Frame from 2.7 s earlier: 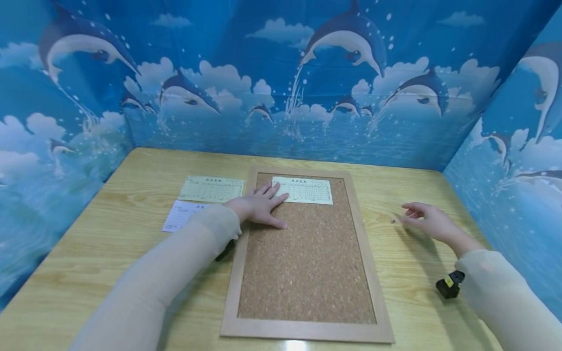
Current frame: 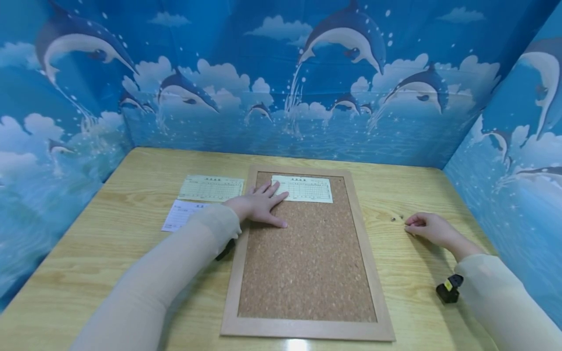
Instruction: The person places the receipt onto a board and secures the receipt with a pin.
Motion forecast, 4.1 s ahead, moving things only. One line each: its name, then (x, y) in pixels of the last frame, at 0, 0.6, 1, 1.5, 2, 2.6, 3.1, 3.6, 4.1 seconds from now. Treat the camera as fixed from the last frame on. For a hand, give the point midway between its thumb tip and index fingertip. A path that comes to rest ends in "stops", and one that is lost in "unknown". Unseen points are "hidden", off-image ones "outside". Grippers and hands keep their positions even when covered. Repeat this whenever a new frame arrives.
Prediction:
small metal thumbtack: (406, 225) (404, 226) (404, 226) (404, 226) (401, 216) (388, 212) (373, 207) (354, 199) (344, 193)
right hand: (404, 227) (403, 227) (404, 227) (404, 227) (400, 217) (388, 212) (372, 205) (354, 198) (343, 193)

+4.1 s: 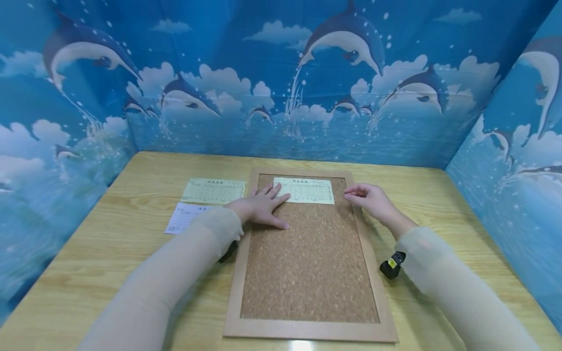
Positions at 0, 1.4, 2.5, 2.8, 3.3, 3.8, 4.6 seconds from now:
small metal thumbtack: (345, 194) (319, 182) (306, 175) (305, 175) stops
right hand: (344, 194) (318, 182) (305, 174) (304, 174) (304, 175) stops

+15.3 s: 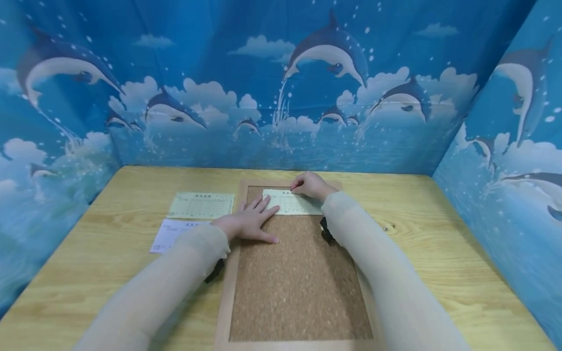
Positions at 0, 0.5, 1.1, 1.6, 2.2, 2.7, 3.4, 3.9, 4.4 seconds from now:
right hand: (290, 191) (290, 191) (291, 191) (291, 190) (298, 198) (302, 203) (303, 203) (302, 203) (292, 205)

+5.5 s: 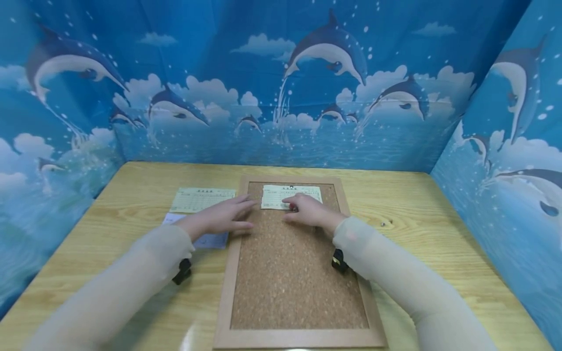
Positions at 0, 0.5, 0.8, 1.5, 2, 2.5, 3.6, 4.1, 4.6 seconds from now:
right hand: (281, 209) (274, 213) (270, 217) (260, 221) (250, 226) (244, 228) (227, 224) (225, 225) (228, 233)

